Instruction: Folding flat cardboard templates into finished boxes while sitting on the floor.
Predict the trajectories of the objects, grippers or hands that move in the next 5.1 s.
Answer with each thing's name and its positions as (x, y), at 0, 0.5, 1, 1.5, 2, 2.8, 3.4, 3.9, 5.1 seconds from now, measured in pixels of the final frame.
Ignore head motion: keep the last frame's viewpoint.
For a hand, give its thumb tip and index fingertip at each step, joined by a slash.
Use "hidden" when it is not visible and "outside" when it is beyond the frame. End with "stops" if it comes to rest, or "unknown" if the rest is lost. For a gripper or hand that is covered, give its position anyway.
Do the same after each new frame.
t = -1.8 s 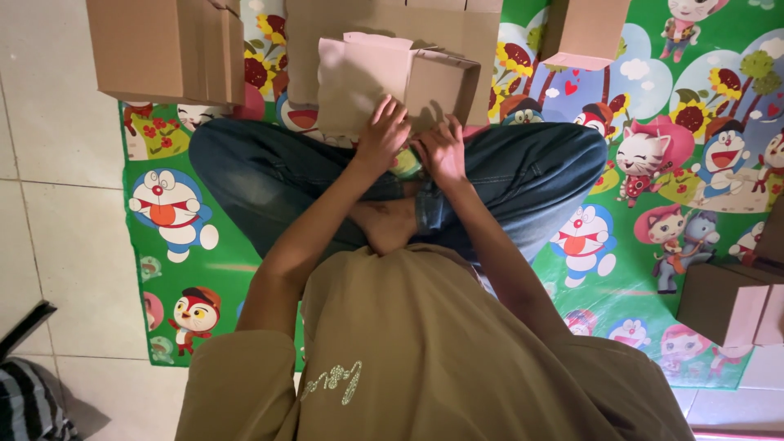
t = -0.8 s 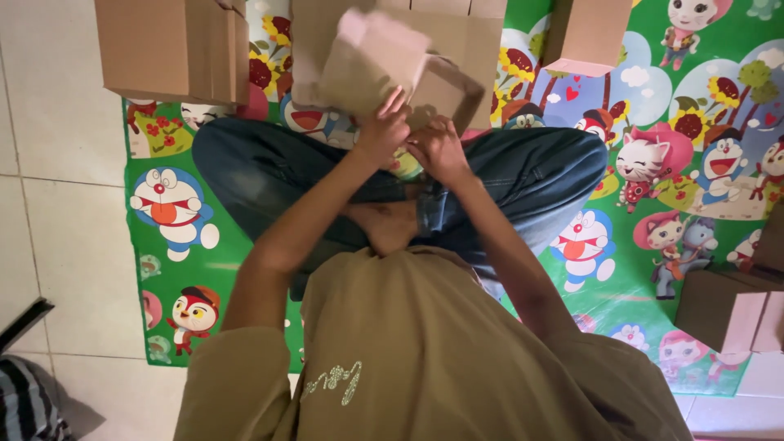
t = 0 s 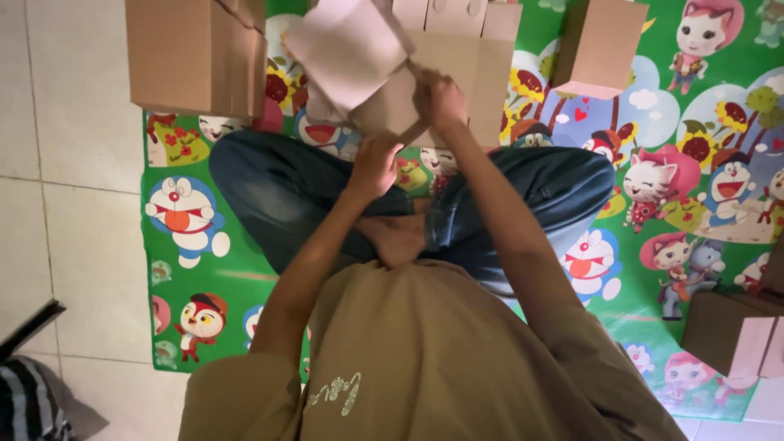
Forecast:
small cardboard box with scalloped lid: (368, 71) (370, 133) (372, 126) (375, 129) (391, 155) (385, 154) (400, 152) (417, 96) (426, 87)
left hand: (394, 156)/(403, 141) (404, 115)/(385, 121) (388, 112)/(380, 124) (411, 132)/(405, 141) (417, 159)/(406, 157) (418, 157)/(401, 146) (415, 147)/(422, 137) (411, 178)/(408, 167) (382, 130)/(382, 125)
right hand: (423, 85)/(422, 75) (434, 149)/(434, 132) (441, 156)/(424, 149) (425, 141)/(429, 140) (435, 148)/(439, 144) (434, 152)/(435, 148) (435, 150)/(438, 146) (453, 125)/(459, 122) (455, 129)/(462, 117)

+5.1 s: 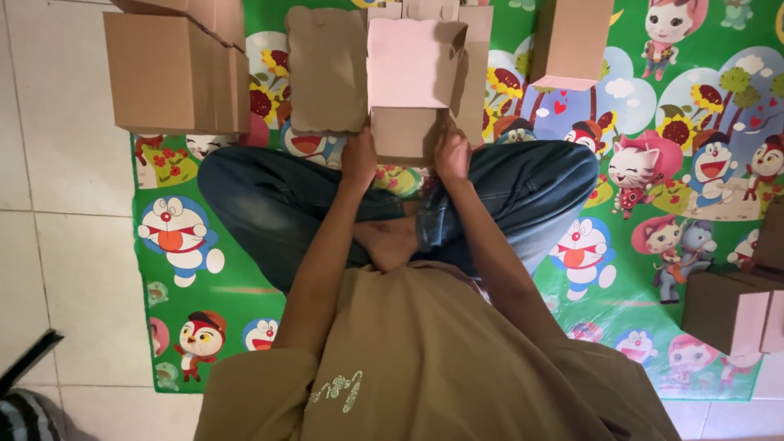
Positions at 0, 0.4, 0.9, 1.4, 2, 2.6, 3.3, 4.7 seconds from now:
small cardboard box with scalloped lid: (410, 92) (413, 123) (391, 149) (391, 148) (387, 149) (386, 152) (387, 147) (410, 139)
left hand: (369, 136)/(370, 131) (369, 158)/(364, 143) (421, 143)/(417, 135) (420, 150)/(418, 144) (418, 154)/(413, 148) (421, 158)/(414, 150) (428, 154)/(423, 150) (388, 141)/(366, 112)
right hand: (441, 132)/(447, 120) (466, 107)/(473, 108) (430, 141)/(435, 140) (429, 144)/(431, 140) (424, 147)/(425, 143) (422, 158)/(425, 153) (425, 159)/(437, 133) (387, 148)/(388, 138)

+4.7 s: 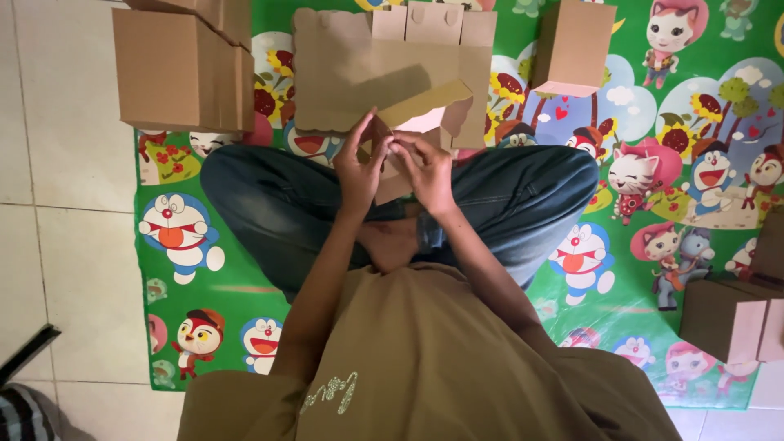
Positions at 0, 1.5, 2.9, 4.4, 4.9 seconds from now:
small cardboard box with scalloped lid: (414, 137) (412, 136) (426, 147) (417, 120) (413, 118)
left hand: (392, 140)/(371, 110) (382, 142)/(383, 138) (394, 146)/(397, 143) (375, 153)/(372, 128) (395, 167)/(367, 126)

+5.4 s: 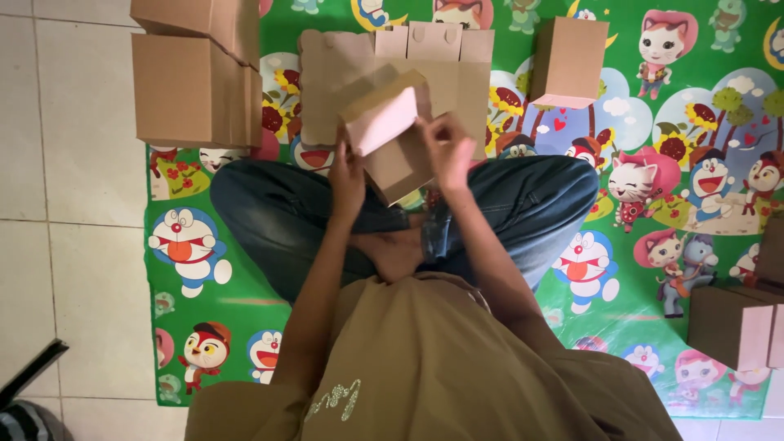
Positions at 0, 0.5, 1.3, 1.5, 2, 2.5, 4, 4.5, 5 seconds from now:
small cardboard box with scalloped lid: (392, 137) (408, 119) (405, 135) (405, 135) (408, 138) (404, 137) (405, 145) (402, 140) (402, 138)
left hand: (359, 154)/(341, 134) (364, 123)/(354, 93) (363, 145)/(371, 119) (360, 156)/(365, 128) (375, 149)/(373, 161) (382, 158)/(368, 152) (381, 170)/(371, 158) (369, 147)/(364, 152) (386, 171)/(371, 159)
right hand: (415, 123)/(428, 127) (454, 99)/(461, 68) (446, 142)/(443, 112) (442, 160)/(440, 129) (436, 176)/(447, 129) (432, 158)/(441, 132) (430, 171)/(442, 144) (432, 145)/(434, 150) (431, 145)/(437, 142)

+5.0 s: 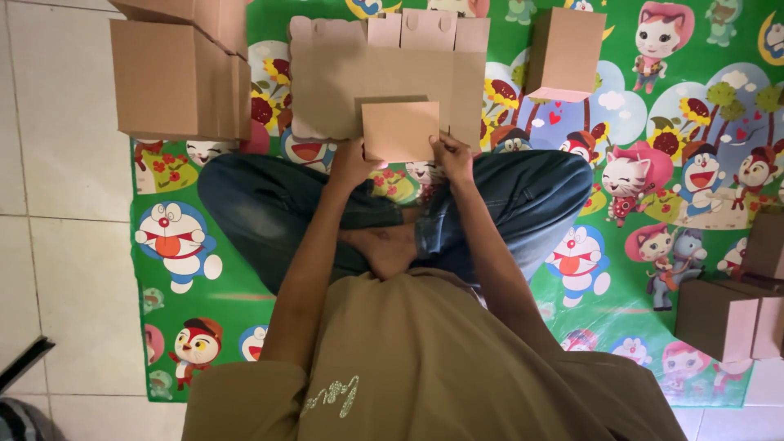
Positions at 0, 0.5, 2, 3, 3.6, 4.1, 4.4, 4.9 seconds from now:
small cardboard box with scalloped lid: (401, 131) (404, 131) (582, 119) (689, 158) (568, 132) (578, 101) stops
left hand: (385, 165)/(370, 153) (395, 164)/(369, 134) (395, 186)/(393, 162) (408, 179)/(418, 169) (392, 167)/(396, 159) (389, 167)/(394, 157) (388, 155)/(392, 147) (379, 163)/(384, 157)
right hand: (430, 139)/(436, 136) (429, 139)/(444, 127) (566, 140)/(579, 168) (667, 207)/(664, 218) (565, 166)/(577, 175) (563, 158)/(558, 161) (574, 165)/(580, 163) (627, 158)/(648, 142)

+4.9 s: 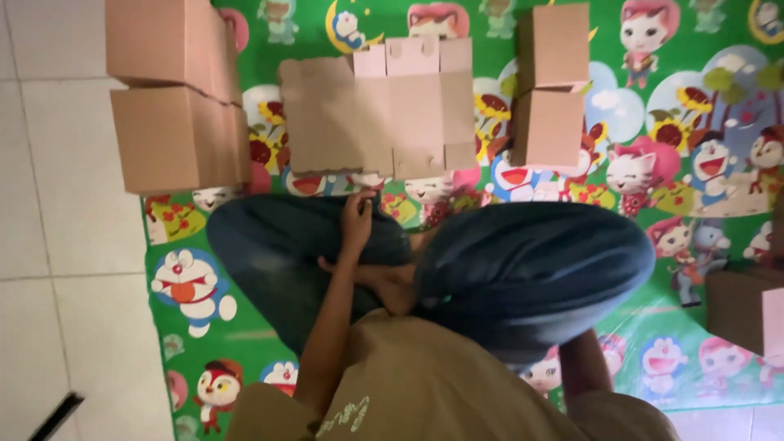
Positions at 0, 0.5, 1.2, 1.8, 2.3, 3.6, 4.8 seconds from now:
closed brown cardboard box: (555, 47) (555, 47) (536, 60) (535, 64) stops
flat die-cut cardboard template: (379, 109) (379, 109) (379, 109) (379, 109) (379, 109) (374, 130) (357, 128)
left hand: (369, 203)/(373, 197) (369, 210)/(378, 202) (368, 212)/(379, 205) (366, 216)/(373, 204) (367, 216)/(375, 205) (316, 170)/(286, 151) (340, 181)/(309, 154)
right hand: (603, 176)/(620, 159) (540, 127)/(569, 83) (524, 110)/(535, 85) (507, 103)/(536, 60) (510, 111)/(563, 74) (459, 157)/(469, 146) (404, 174)/(415, 139)

